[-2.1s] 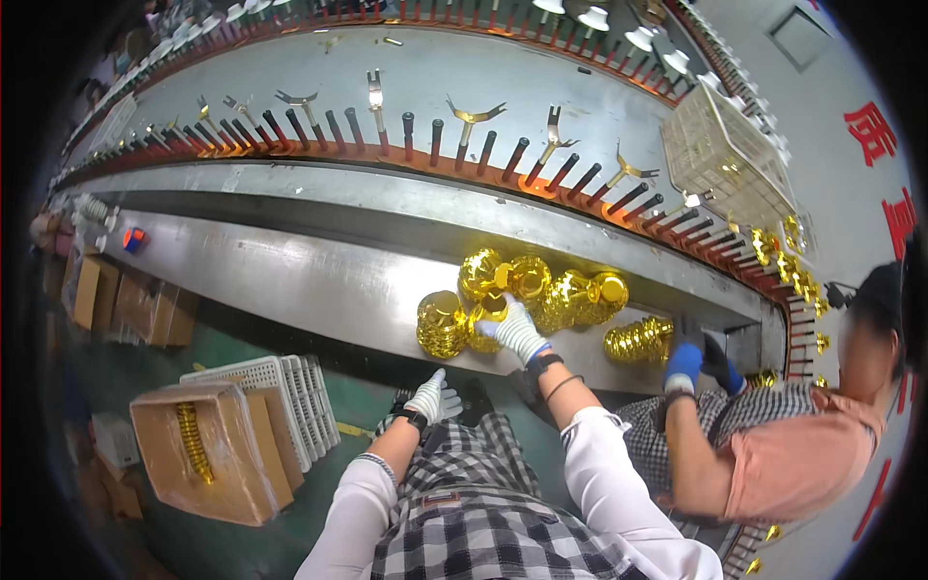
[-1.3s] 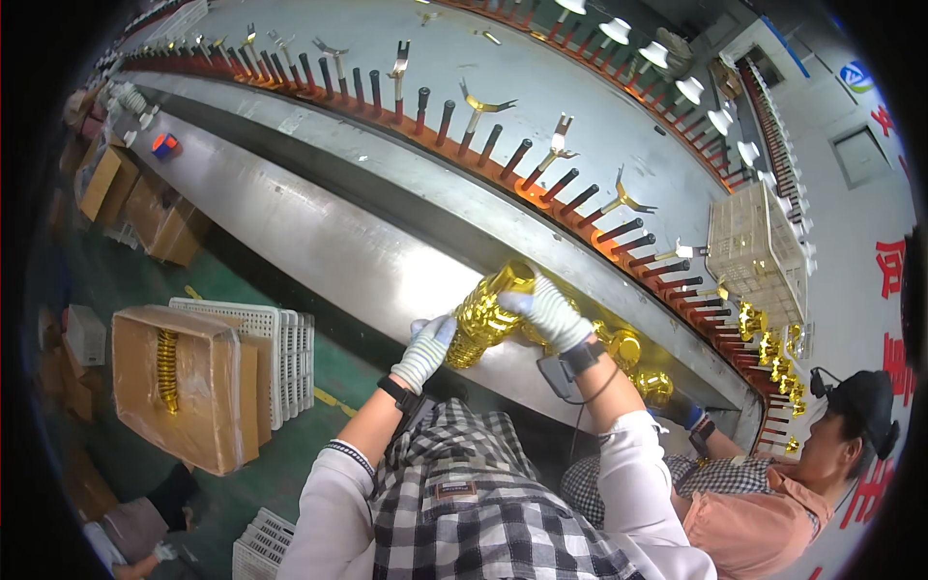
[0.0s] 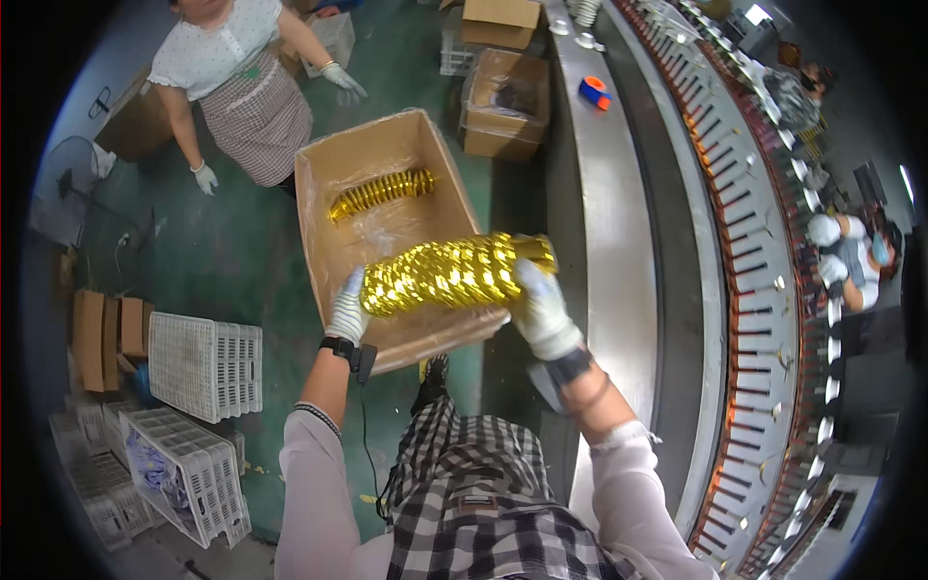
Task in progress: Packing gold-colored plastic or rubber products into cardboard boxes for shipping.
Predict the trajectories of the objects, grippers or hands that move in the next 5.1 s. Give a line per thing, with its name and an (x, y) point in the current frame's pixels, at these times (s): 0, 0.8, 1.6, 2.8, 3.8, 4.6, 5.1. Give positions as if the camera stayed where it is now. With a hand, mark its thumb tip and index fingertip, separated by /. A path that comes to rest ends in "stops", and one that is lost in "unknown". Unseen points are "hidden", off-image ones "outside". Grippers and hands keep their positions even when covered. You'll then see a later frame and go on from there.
stack of gold plastic cups: (452, 274) (418, 340) (402, 303) stops
stack of gold plastic cups: hidden hidden hidden (686, 448) (609, 460) (668, 445) (631, 474)
left hand: (357, 271)/(372, 269) (379, 341)/(364, 336) (423, 302)/(430, 287) (672, 434)/(691, 413) (603, 435)/(597, 450) (641, 407)/(643, 421) (605, 426)/(605, 445)
right hand: (522, 264)/(512, 241) (464, 326)/(471, 336) (488, 254)/(486, 236) (686, 441)/(693, 453) (615, 469)/(639, 465) (707, 456)/(717, 445) (670, 496)/(688, 475)

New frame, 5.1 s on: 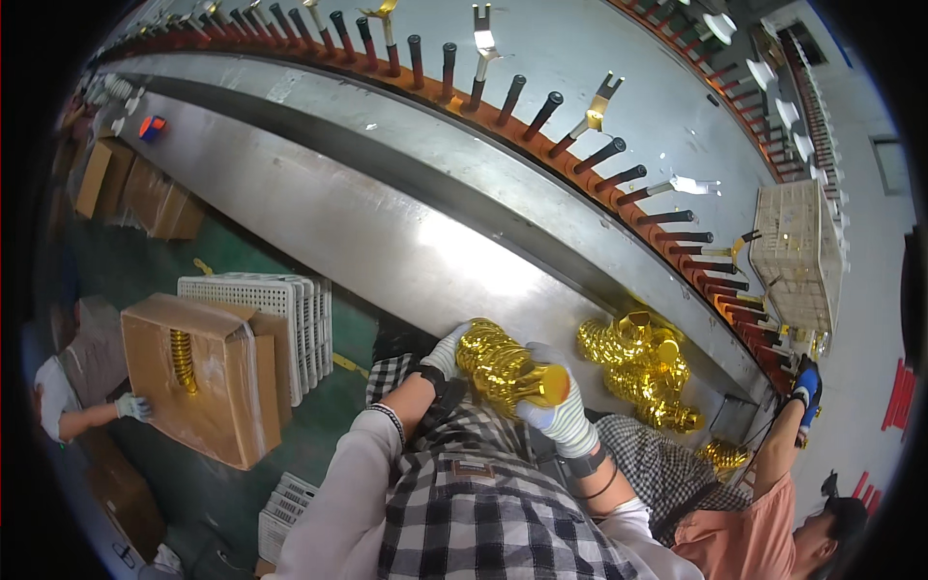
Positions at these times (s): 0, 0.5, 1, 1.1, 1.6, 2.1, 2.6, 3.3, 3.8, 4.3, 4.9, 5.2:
stack of gold plastic cups: (505, 368) (449, 387) (223, 394) (240, 380) (290, 376) (262, 380) hidden hidden hidden hidden hidden hidden
stack of gold plastic cups: hidden hidden hidden hidden hidden hidden hidden (561, 299) (556, 312) (483, 286) (422, 270) (404, 300)
left hand: (468, 324)/(490, 332) (406, 353)/(420, 343) (230, 427)/(243, 422) (242, 432)/(257, 437) (281, 401)/(281, 407) (287, 379)/(272, 369) (233, 288)/(218, 277) (528, 230)/(516, 197) (519, 269)/(528, 236) (445, 270)/(456, 231) (358, 294)/(350, 278) (406, 307)/(423, 312)
right hand: (513, 408)/(530, 356) (519, 414)/(516, 349) (195, 370)/(200, 365) (204, 361)/(212, 366) (302, 339)/(306, 332) (262, 363)/(253, 349) (365, 290)/(369, 263) (568, 285)/(596, 304) (549, 307)/(579, 316) (465, 288)/(491, 272) (406, 290)/(430, 259) (395, 318)/(418, 292)

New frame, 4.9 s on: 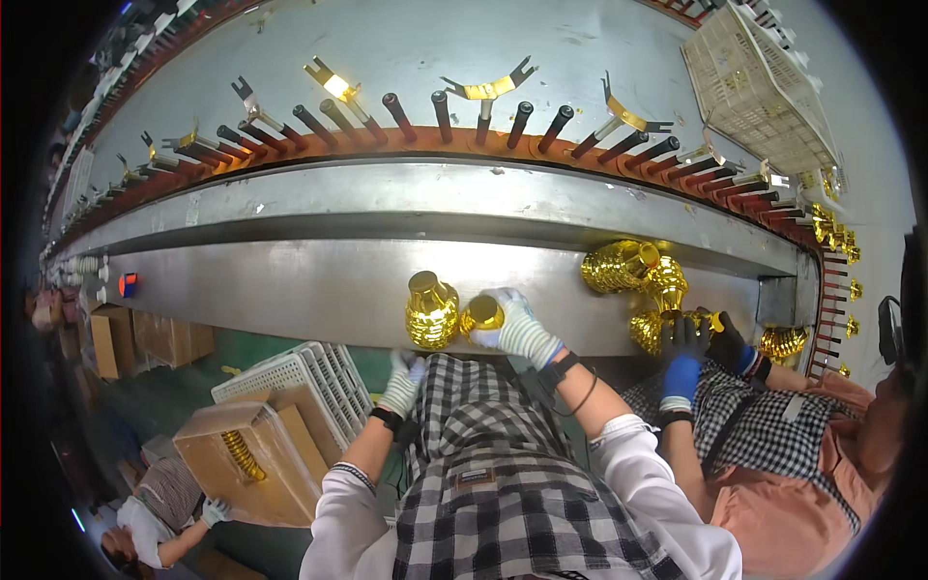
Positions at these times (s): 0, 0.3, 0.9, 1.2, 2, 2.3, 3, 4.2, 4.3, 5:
stack of gold plastic cups: (483, 316) (476, 347) (512, 267) (545, 294) (583, 392) (420, 479) (343, 493) (331, 446) (331, 446) hidden
left hand: (429, 360)/(412, 347) (479, 351)/(495, 347) (491, 303)/(491, 296) (500, 329)/(534, 323) (513, 423)/(527, 407) (396, 510)/(391, 497) (359, 523)/(368, 512) (336, 438)/(322, 432) (332, 424)/(316, 416) (541, 289)/(531, 224)
right hand: (477, 341)/(483, 301) (477, 369)/(486, 336) (511, 214)/(494, 222) (543, 240)/(529, 251) (642, 336)/(606, 333) (413, 467)/(393, 457) (294, 479)/(305, 477) (391, 418)/(381, 404) (410, 385)/(402, 370) (585, 236)/(614, 234)

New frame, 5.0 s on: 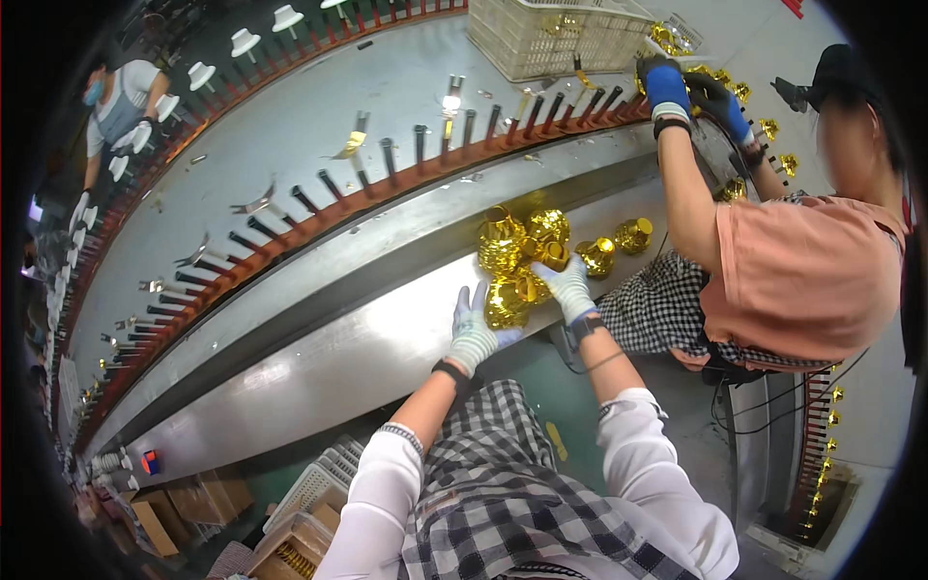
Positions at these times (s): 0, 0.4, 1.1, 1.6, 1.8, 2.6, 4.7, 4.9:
stack of gold plastic cups: (542, 275) (553, 301) (454, 359) (529, 401) (502, 377) (562, 345) (434, 555) (438, 573)
left hand: (517, 335)/(480, 284) (523, 353)/(485, 310) (461, 430)/(408, 433) (486, 413)/(501, 391) (455, 409)/(455, 392) (517, 386)/(535, 373) (444, 575)/(444, 579) (429, 574)/(420, 578)
right hand: (532, 268)/(558, 250) (539, 304)/(548, 284) (451, 369)/(442, 338) (557, 418)/(535, 372) (525, 394)/(495, 342) (585, 327)/(559, 308) (397, 540)/(393, 531) (418, 566)/(404, 563)

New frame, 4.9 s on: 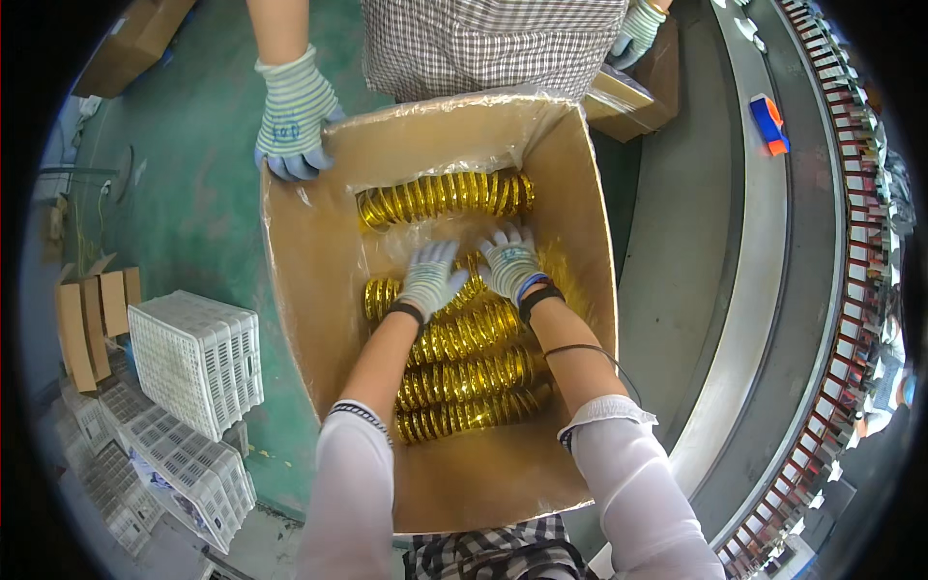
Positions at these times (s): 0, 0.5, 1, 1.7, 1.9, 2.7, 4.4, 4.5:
stack of gold plastic cups: (457, 287) (466, 286) outside stops
left hand: (464, 276)/(452, 243) (466, 295)/(445, 261) (424, 283)/(403, 253) (641, 446)/(645, 405) (680, 445)/(693, 407) (677, 512)/(693, 500) (656, 577)/(638, 565) (644, 572)/(622, 564)
right hand: (492, 272)/(499, 244) (487, 312)/(491, 273) (613, 488)/(619, 470) unknown

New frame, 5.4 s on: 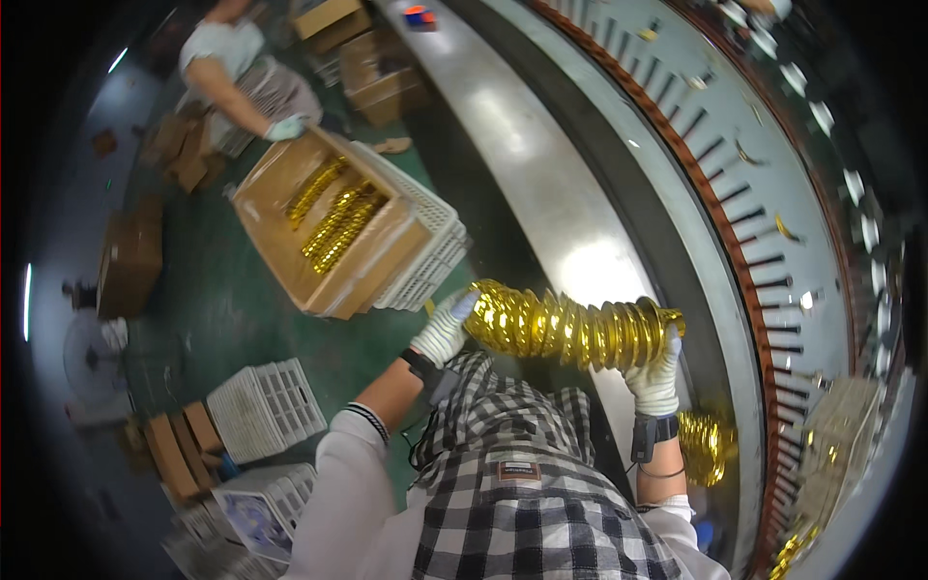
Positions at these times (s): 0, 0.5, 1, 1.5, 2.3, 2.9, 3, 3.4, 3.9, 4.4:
stack of gold plastic cups: (570, 328) (364, 221) (378, 241) (389, 255) (364, 248) (335, 228) (335, 228) (335, 228) (335, 228) hidden
left hand: (473, 295)/(487, 290) (337, 259)/(353, 251) (353, 288)/(362, 301) (376, 294)/(372, 297) (408, 289)/(388, 279) (391, 255)/(371, 246) (399, 259)/(376, 247) (429, 299)/(405, 284) (445, 344)/(446, 335) (450, 233)/(456, 226)
right hand: (676, 327)/(643, 304) (427, 165)/(413, 177) (440, 186)/(431, 207) (470, 245)/(468, 228) (432, 271)/(423, 245) (401, 248)/(391, 225) (407, 252)/(394, 226) (451, 307)/(440, 282) (406, 293)/(406, 273) (541, 335)/(562, 327)

